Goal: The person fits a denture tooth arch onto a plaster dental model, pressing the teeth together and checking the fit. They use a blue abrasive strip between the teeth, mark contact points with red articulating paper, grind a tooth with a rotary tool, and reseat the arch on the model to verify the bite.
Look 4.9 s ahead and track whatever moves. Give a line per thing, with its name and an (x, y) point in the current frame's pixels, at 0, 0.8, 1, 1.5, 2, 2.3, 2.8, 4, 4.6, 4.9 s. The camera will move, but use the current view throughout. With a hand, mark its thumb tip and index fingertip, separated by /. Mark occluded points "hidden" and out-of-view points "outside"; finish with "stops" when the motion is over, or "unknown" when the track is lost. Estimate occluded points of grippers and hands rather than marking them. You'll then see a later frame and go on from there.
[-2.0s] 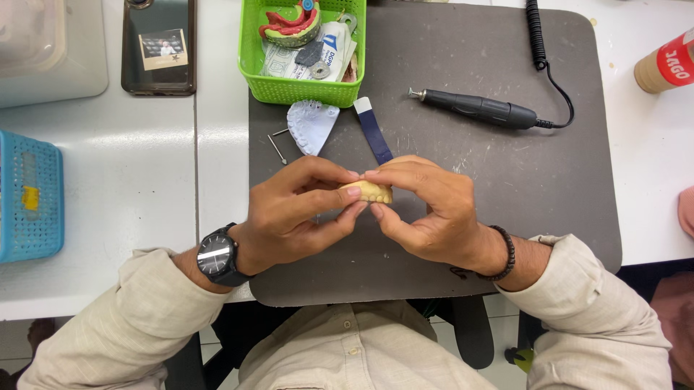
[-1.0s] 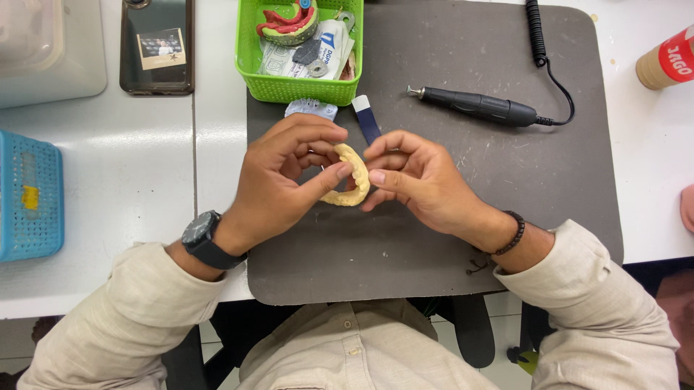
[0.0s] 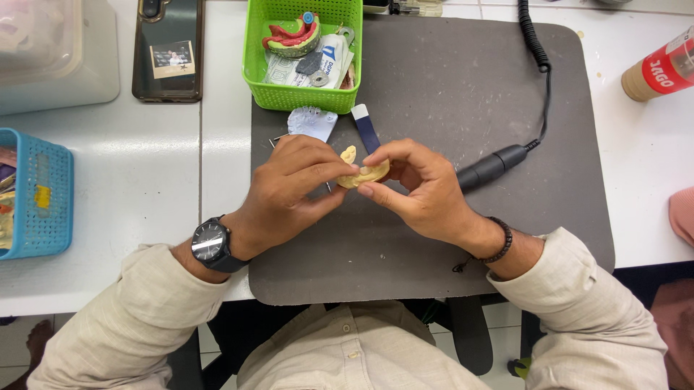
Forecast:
yellow plaster dental arch: (362, 173) (332, 136) (327, 145) (317, 161) (317, 167) (317, 162) (311, 162) (315, 171) stops
black rotary tool with coiled cord: (477, 174) (477, 174) (477, 174) (477, 174) (477, 174) (440, 190) (442, 82) (420, 92) (427, 85) (485, 70)
left hand: (345, 183)/(355, 158) (322, 151)/(326, 130) (316, 162)/(321, 142) (306, 174)/(310, 156) (306, 180)/(310, 164) (306, 174)/(308, 157) (301, 175)/(302, 159) (304, 182)/(309, 165) stops
right hand: (364, 181)/(366, 155) (337, 150)/(338, 126) (337, 147)/(333, 125) (348, 146)/(339, 130) (347, 194)/(351, 162) (428, 205)/(407, 170) (425, 85)/(427, 65) (370, 128)/(379, 97) (434, 87)/(454, 86) (461, 79)/(485, 76)

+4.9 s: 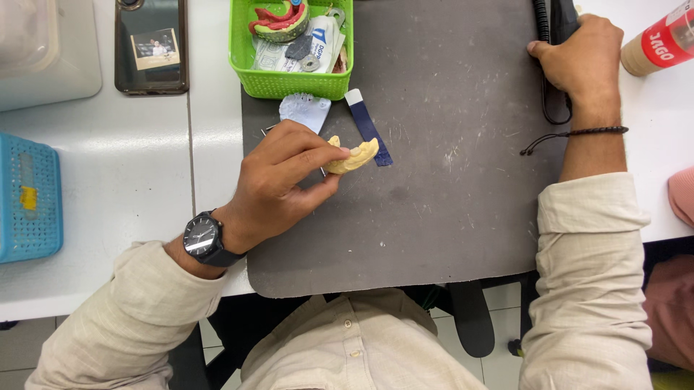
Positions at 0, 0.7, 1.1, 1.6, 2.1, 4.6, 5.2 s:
yellow plaster dental arch: (351, 158) (358, 150) (356, 147) (309, 82) (326, 104) (363, 109) (360, 102)
black rotary tool with coiled cord: (562, 27) (483, 35) (547, 11) (422, 168) (460, 122) (468, 110) (468, 110)
left hand: (334, 175)/(344, 151) (343, 170)/(352, 140) (340, 167)/(350, 138) (305, 112)/(295, 74) (316, 132)/(313, 95) (344, 135)/(357, 97) (343, 133)/(355, 93)
right hand: (521, 44)/(553, 38) (466, 50)/(495, 54) (499, 36)/(533, 39) (411, 227)/(427, 202) (440, 168)/(470, 157) outside outside

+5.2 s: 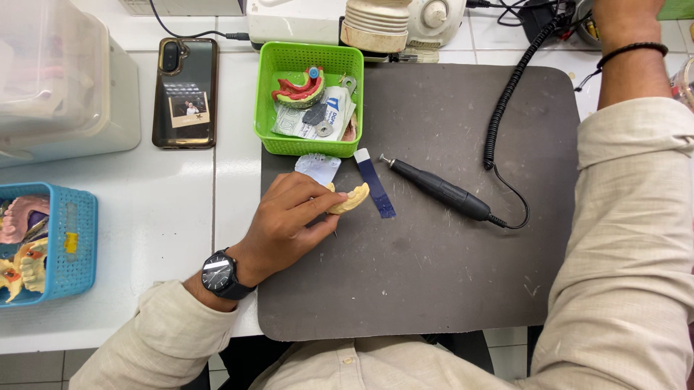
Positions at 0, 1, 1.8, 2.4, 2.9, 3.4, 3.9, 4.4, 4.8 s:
yellow plaster dental arch: (348, 199) (345, 202) (345, 206) (345, 206) (345, 204) (346, 205) (341, 209) (329, 204) (332, 210)
black rotary tool with coiled cord: (439, 190) (439, 190) (439, 190) (439, 190) (439, 190) (439, 190) (447, 195) (672, 290) (469, 129)
left hand: (336, 219)/(344, 196) (333, 221)/(341, 198) (333, 223)/(340, 203) (334, 223)/(341, 203) (333, 222)/(340, 201) (333, 223)/(341, 202) (328, 224)/(334, 206) (320, 221)/(322, 203) (322, 226)/(327, 207)
right hand: (528, 33)/(533, 31) (561, 18)/(566, 8) (534, 85)/(533, 75) (548, 55)/(547, 52) (538, 32)/(546, 24) unknown

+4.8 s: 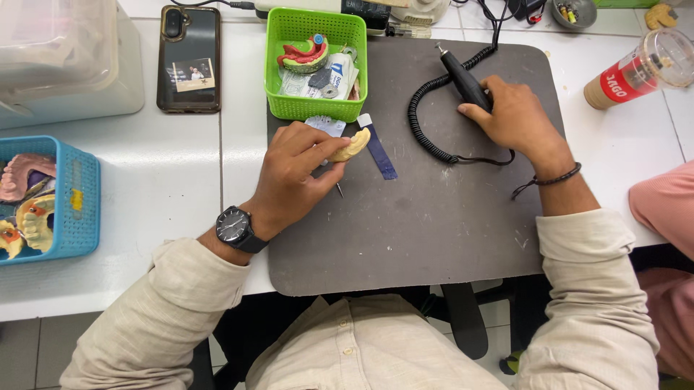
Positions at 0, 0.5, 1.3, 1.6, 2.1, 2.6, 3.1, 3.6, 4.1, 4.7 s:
yellow plaster dental arch: (350, 146) (363, 150) (364, 149) (383, 168) (391, 182) (392, 183) (391, 180) (391, 174) stops
black rotary tool with coiled cord: (466, 85) (466, 80) (442, 110) (447, 115) stops
left hand: (340, 164)/(347, 141) (349, 166)/(356, 143) (349, 167)/(359, 143) (364, 183)/(376, 162) (374, 199)/(385, 180) (376, 200)/(388, 178) (374, 196)/(385, 167) (373, 191)/(381, 166) stops
right hand: (459, 104)/(482, 84) (461, 113)/(485, 72) (429, 130)/(438, 87) (400, 179)/(404, 139) (395, 199)/(399, 171) (396, 201)/(397, 174) (395, 199)/(394, 166) (394, 195)/(382, 142) (395, 195)/(390, 165) (394, 200)/(387, 139)

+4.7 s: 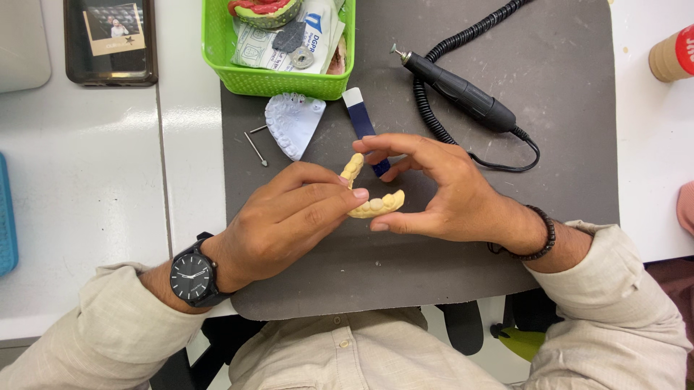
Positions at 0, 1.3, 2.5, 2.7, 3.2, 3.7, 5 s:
yellow plaster dental arch: (373, 200) (420, 161) (388, 171) (382, 176) (379, 176) (378, 177) (383, 187)
pale blue plaster dental model: (294, 124) (292, 142) (350, 165) (355, 169) (355, 166) (355, 169) (363, 175)
left hand: (347, 216)/(360, 191) (314, 182)/(296, 97) (351, 204)/(349, 136) (360, 210)/(356, 144) (362, 208)/(353, 142) (355, 199)/(355, 143) (369, 214)/(358, 148)
right hand: (378, 227)/(370, 145) (443, 135)/(385, 121) (412, 147)/(370, 139) (405, 154)/(365, 143) (401, 167)/(367, 142) (397, 174)/(371, 141) (386, 202)/(390, 145)

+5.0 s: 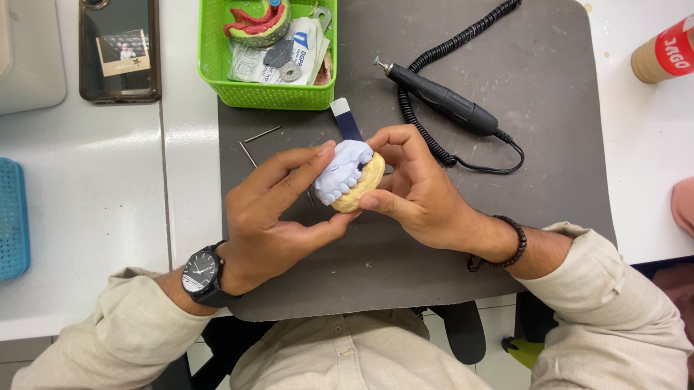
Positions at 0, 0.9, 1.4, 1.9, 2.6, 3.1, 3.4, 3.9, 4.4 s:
yellow plaster dental arch: (363, 184) (365, 184) (369, 183) (362, 190) (356, 182) (363, 186) (379, 196) (384, 207) (376, 194)
pale blue plaster dental model: (342, 171) (339, 175) (341, 180) (339, 169) (336, 162) (340, 167) (347, 183) (350, 188) (346, 175)
left hand: (350, 209)/(333, 145) (329, 208)/(335, 138) (339, 225)/(338, 148) (326, 206)/(329, 153) (321, 193)/(328, 144) (329, 207)/(332, 148) (336, 232)/(336, 168) (335, 238)/(337, 174) (334, 222)/(335, 158)
right hand: (366, 197)/(370, 145) (355, 223)/(373, 169) (362, 232)/(376, 172) (371, 202)/(357, 209) (361, 211)/(352, 197) (373, 207)/(361, 202) (378, 206)/(370, 222) (379, 208)/(368, 235) (376, 211)/(369, 217)

